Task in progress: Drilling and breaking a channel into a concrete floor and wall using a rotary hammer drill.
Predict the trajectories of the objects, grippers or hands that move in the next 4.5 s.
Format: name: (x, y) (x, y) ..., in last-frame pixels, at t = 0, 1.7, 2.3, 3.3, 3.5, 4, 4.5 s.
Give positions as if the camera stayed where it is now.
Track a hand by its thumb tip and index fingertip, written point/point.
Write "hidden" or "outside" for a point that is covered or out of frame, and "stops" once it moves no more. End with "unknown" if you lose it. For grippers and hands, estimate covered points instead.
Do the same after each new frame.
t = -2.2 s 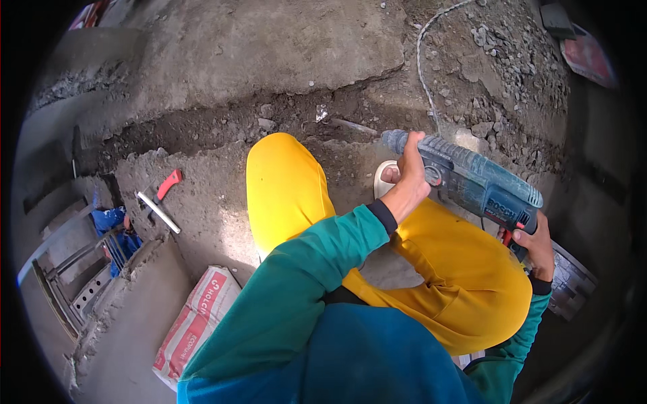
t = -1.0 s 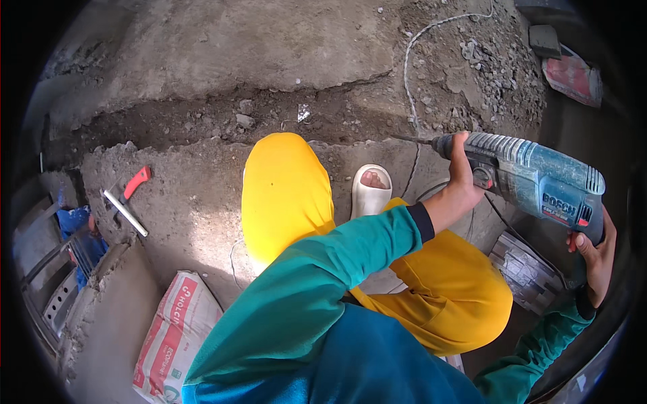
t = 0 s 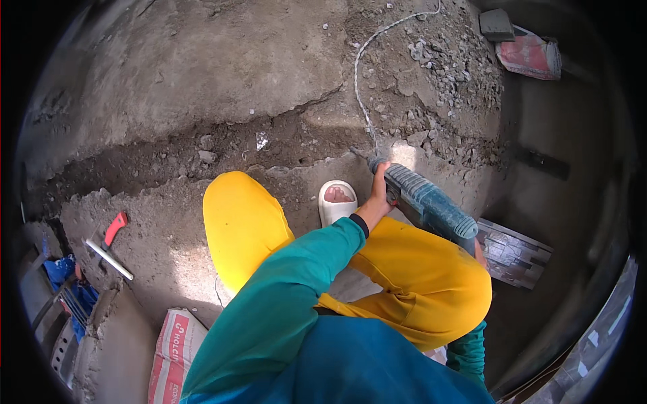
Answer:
blue Bosch rotary hammer drill: (425, 202) (412, 141) (360, 54) outside (393, 25) (302, 205) (258, 127)
left hand: (388, 162)/(401, 168) (338, 121)/(364, 119) (330, 16)/(351, 50) outside/(419, 8) (401, 64)/(374, 79) (331, 166)/(305, 182) (308, 130)/(281, 135)
right hand: (457, 244)/(467, 228) (471, 192)/(471, 165) (368, 107)/(388, 65) unknown

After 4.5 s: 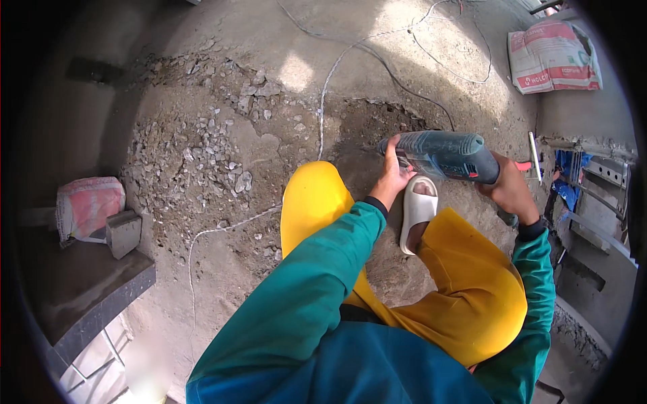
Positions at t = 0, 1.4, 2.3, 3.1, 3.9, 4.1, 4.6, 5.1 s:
blue Bosch rotary hammer drill: (441, 156) (427, 176) (427, 165) (427, 119) (476, 143) (483, 116) (455, 166) (448, 179)
left hand: (392, 133)/(404, 140) (379, 150)/(407, 145) (377, 148)/(398, 143) (372, 115)/(393, 117) (409, 120)/(424, 125) (421, 101)/(441, 105) (415, 138)/(420, 157) (411, 147)/(413, 162)
right hand: (478, 183)/(477, 158) (478, 218)/(472, 174) (467, 194)/(463, 159) (449, 135)/(456, 120) (520, 181)/(535, 137) (534, 137)/(541, 108) (480, 188)/(483, 186) (467, 207)/(473, 196)

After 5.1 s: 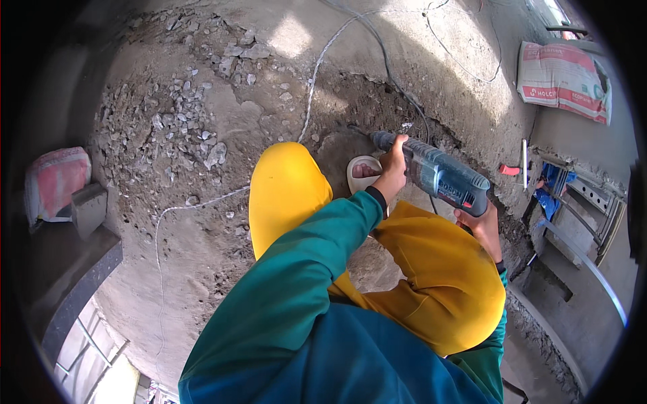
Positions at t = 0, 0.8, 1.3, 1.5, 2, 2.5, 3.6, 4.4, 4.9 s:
blue Bosch rotary hammer drill: (439, 175) (398, 64) (498, 144) (507, 132) (480, 109) (470, 170) (475, 150) (497, 133) (397, 21)
left hand: (403, 134)/(401, 149) (349, 82)/(372, 78) (412, 113)/(435, 116) (445, 105)/(470, 112) (424, 102)/(440, 105) (422, 133)/(432, 141) (426, 126)/(442, 131) (435, 89)/(457, 95) (347, 45)/(371, 36)
right hand: (458, 208)/(465, 198) (443, 75)/(437, 51) (541, 193)/(549, 138) (559, 171)/(564, 129) (521, 131)/(525, 108) (492, 210)/(501, 189) (508, 181)/(511, 159) (547, 191)/(562, 164) (441, 19)/(437, 8)

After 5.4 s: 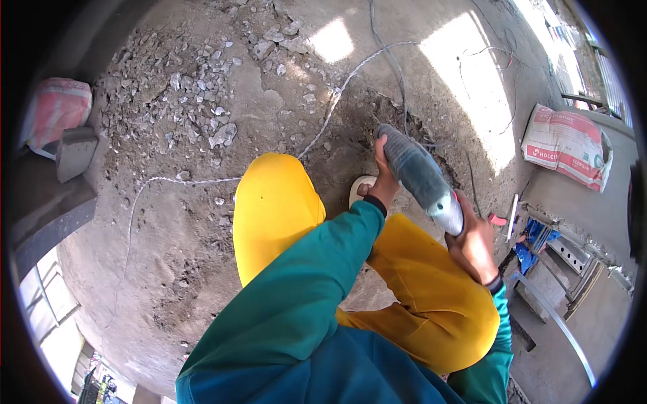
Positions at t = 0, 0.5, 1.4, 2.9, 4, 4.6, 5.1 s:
blue Bosch rotary hammer drill: (419, 176) (481, 137) (454, 182) (468, 116) (403, 149) (310, 47) (293, 28)
left hand: (385, 134)/(413, 137) (418, 102)/(439, 108) (393, 144)/(414, 143) (384, 120)/(391, 136) (365, 117)/(396, 119) (283, 95)/(314, 92) (319, 64)/(261, 56)
right hand: (463, 229)/(466, 188) (528, 191)/(535, 152) (499, 236)/(497, 196) (537, 162)/(526, 111) (456, 177)/(425, 131) (382, 8)/outside unknown

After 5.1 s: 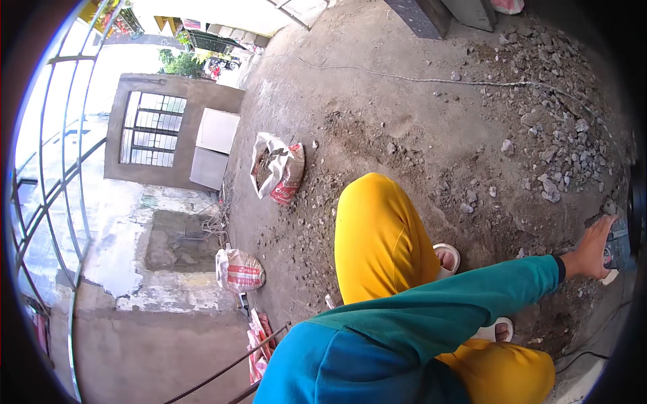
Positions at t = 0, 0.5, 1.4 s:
blue Bosch rotary hammer drill: (627, 237) (612, 296) hidden
left hand: (602, 270)/(608, 210) (576, 311)/(600, 263) (604, 290)/(616, 230)

